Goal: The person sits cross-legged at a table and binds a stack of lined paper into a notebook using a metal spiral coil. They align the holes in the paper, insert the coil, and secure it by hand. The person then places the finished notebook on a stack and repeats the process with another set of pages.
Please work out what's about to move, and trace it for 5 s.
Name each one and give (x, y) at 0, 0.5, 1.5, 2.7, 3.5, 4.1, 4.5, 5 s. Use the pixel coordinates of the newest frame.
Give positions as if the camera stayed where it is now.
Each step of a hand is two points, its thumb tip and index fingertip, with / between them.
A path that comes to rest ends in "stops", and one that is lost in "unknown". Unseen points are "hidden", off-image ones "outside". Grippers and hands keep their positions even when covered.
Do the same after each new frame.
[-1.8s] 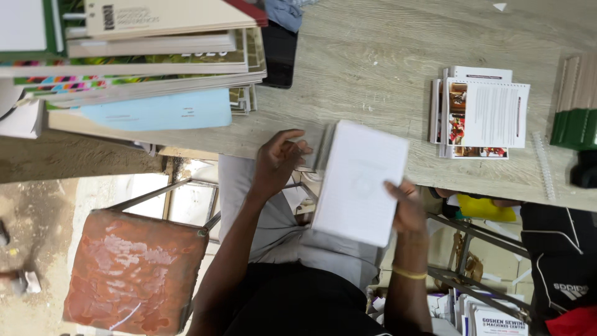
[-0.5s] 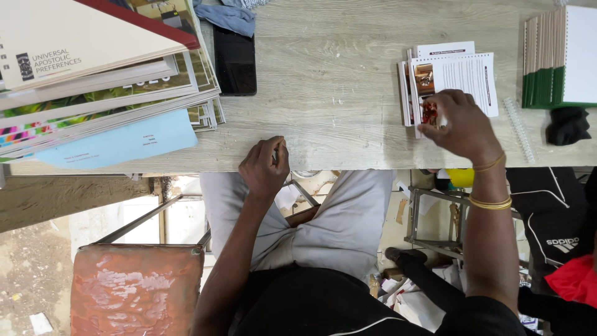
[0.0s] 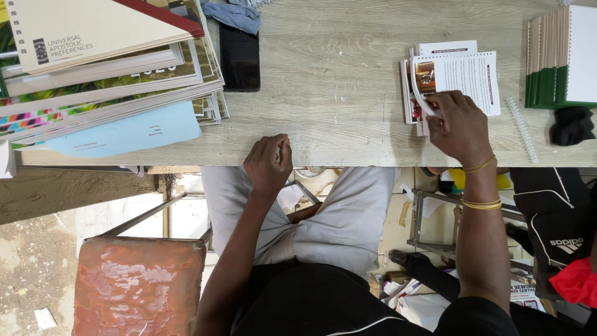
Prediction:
stack of punched lined pages with a printed photo page: (456, 85) (449, 76) (342, 179) (333, 128) (333, 128) (335, 124) (329, 124) (330, 121)
left hand: (284, 138)/(286, 136) (285, 139)/(286, 137) (318, 202)/(309, 179) (302, 126)/(299, 104) (306, 128)/(295, 98) (306, 122)/(306, 111) (294, 124)/(295, 117) (291, 125)/(292, 121)
right hand: (432, 120)/(431, 101) (463, 84)/(458, 78) (420, 175)/(362, 179) (368, 130)/(371, 110) (362, 131)/(370, 106) (366, 128)/(369, 121) (357, 129)/(355, 121) (350, 132)/(351, 126)

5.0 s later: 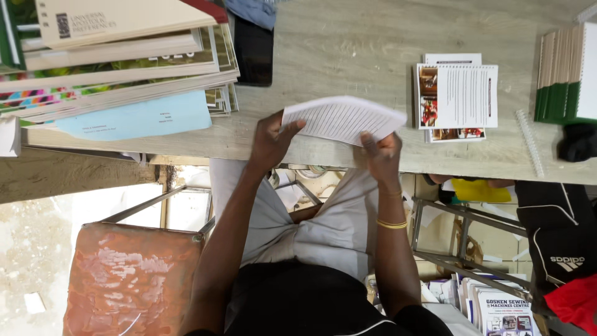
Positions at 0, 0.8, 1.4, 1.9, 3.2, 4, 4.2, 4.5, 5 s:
stack of punched lined pages with a printed photo page: (343, 119) (343, 118) (350, 118) (348, 122) (355, 103) (308, 139) stops
bunch of white wire binding coils: hidden hidden hidden hidden hidden hidden hidden outside (321, 8)
left hand: (303, 121)/(304, 117) (305, 97)/(306, 101) (319, 115)/(319, 104) (317, 115)/(317, 105) (316, 99)/(315, 101) (274, 168)/(280, 164) (277, 166)/(274, 181) (279, 167)/(274, 182) (277, 167)/(278, 178)
right hand: (361, 132)/(362, 127) (381, 116)/(376, 107) (360, 139)/(424, 101) (375, 135)/(422, 92) (395, 109)/(391, 92) (355, 90)/(360, 86) (342, 10)/(333, 13) outside (327, 23)/(330, 16)

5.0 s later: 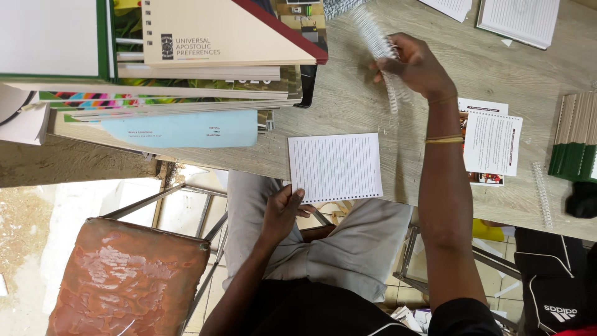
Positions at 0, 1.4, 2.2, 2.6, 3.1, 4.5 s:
bunch of white wire binding coils: (379, 51) (385, 85) (382, 87) (382, 87) (443, 65) (399, 115)
left hand: (303, 191)/(301, 201) (303, 189)/(307, 189) (302, 189)/(306, 192) (302, 189)/(307, 190) (303, 190)/(306, 194) (299, 191)/(304, 186)
right hand: (376, 62)/(379, 56) (376, 98)/(390, 78) (413, 77)/(416, 70) (398, 75)/(402, 76) (438, 44)/(443, 49) (430, 137)/(438, 147)

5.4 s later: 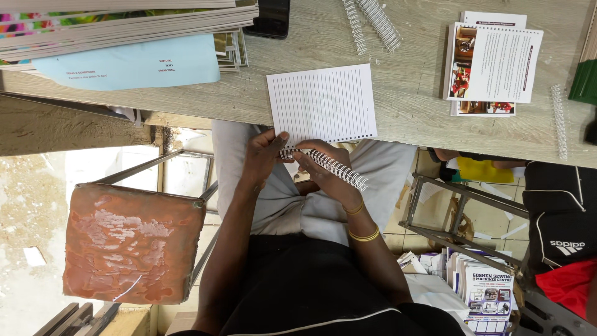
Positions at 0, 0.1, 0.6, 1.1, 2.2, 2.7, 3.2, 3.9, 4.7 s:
single white wire binding coil: (324, 163) (323, 163) (323, 165) (331, 144) (328, 146) (312, 147) (315, 148) stops
left hand: (282, 135)/(289, 134) (283, 135)/(289, 134) (292, 142)/(295, 136) (291, 140)/(293, 134) (292, 136)/(292, 135) (289, 131)/(287, 141) (311, 130)/(310, 155) (322, 142)/(319, 159) (327, 137)/(323, 156)
right hand: (296, 157)/(293, 150) (297, 155)/(294, 147) (295, 149)/(298, 145) (304, 155)/(302, 157) (309, 142)/(308, 157) (311, 140)/(305, 146) (313, 142)/(309, 153) (331, 145)/(330, 144) (337, 150)/(334, 149)

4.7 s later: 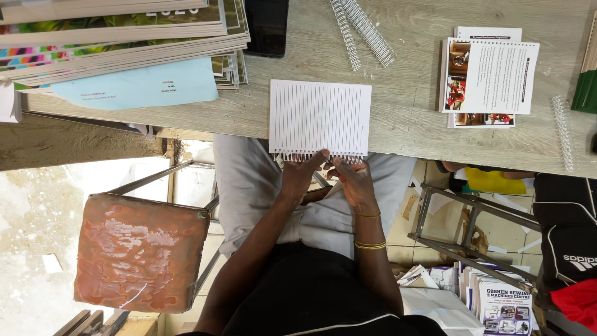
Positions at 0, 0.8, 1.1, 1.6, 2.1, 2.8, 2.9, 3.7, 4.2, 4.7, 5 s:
left hand: (325, 150)/(322, 169) (329, 147)/(329, 165) (331, 151)/(327, 169) (332, 151)/(328, 168) (329, 154)/(328, 168) (336, 148)/(330, 165) stops
right hand: (337, 163)/(334, 162) (343, 160)/(338, 159) (344, 160)/(341, 159) (346, 157)/(343, 158) (348, 159)/(344, 158) (346, 162)/(344, 158) (346, 162)/(345, 158) (344, 164)/(343, 161) (346, 160)/(349, 158) stops

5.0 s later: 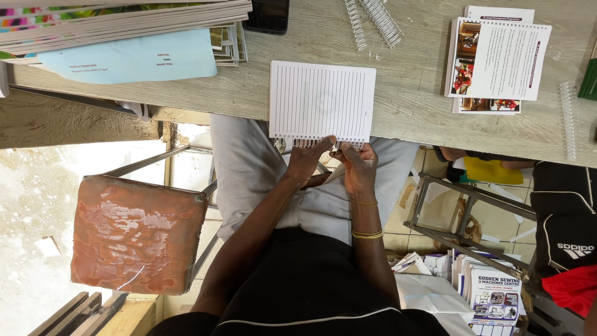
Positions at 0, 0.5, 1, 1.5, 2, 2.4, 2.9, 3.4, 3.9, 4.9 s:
left hand: (339, 130)/(327, 159) (340, 133)/(328, 161) (341, 134)/(323, 162) (340, 133)/(333, 153) (338, 134)/(326, 158) (339, 131)/(337, 144) (337, 132)/(336, 144) (339, 134)/(333, 146) (335, 143)/(331, 138) (341, 131)/(336, 146)
right hand: (346, 146)/(349, 144) (346, 146)/(345, 146) (354, 149)/(361, 142) (359, 149)/(373, 134) (357, 143)/(355, 146) (352, 157)/(373, 139) (354, 154)/(361, 146) (348, 146)/(351, 144) (348, 146)/(349, 144) (353, 150)/(352, 149)

